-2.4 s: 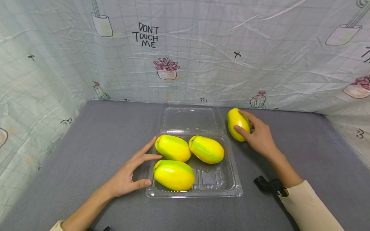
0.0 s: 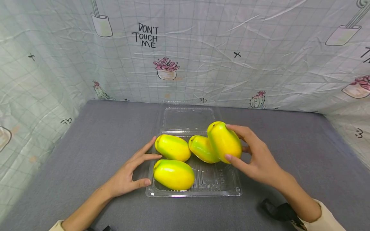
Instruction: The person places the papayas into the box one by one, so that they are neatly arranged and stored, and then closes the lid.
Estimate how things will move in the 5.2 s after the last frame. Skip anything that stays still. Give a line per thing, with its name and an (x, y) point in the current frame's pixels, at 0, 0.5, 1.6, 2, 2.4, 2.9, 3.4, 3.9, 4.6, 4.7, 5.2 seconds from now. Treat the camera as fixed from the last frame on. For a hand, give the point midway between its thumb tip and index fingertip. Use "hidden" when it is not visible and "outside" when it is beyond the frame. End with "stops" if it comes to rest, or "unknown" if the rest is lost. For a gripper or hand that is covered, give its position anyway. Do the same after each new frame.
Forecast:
yellow-green papaya: (224, 142) (219, 153) (212, 169) (211, 171) stops
left hand: (154, 169) (154, 169) (155, 169) (155, 169) (155, 170) (154, 169) (154, 169) (152, 167) (142, 126) (140, 120) (145, 112)
right hand: (226, 143) (220, 153) (211, 172) (210, 175) (209, 176) (209, 175) (209, 176) (213, 172) (233, 134) (233, 129) (229, 116)

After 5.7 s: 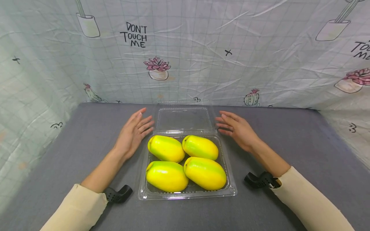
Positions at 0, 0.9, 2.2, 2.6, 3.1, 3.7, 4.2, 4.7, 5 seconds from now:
clear plastic clamshell box: (186, 153) (186, 151) (187, 143) (187, 142) (187, 147) (186, 152) (186, 156) stops
left hand: (142, 111) (141, 105) (131, 103) (133, 108) (134, 118) (132, 129) (131, 143) (130, 155) (131, 159)
right hand: (220, 114) (223, 110) (228, 108) (229, 112) (232, 121) (236, 129) (238, 140) (239, 151) (237, 156)

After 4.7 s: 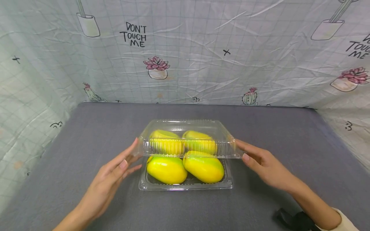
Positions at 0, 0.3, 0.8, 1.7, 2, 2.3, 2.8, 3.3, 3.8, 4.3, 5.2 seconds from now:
left hand: (130, 153) (131, 156) (134, 159) (140, 166) (141, 165) stops
right hand: (237, 149) (235, 153) (233, 157) (231, 163) (231, 164) (230, 164) stops

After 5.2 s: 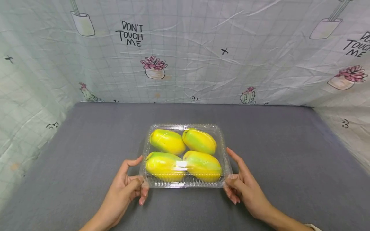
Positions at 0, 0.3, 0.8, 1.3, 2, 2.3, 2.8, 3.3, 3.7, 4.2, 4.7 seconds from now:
left hand: (141, 168) (141, 167) (140, 161) stops

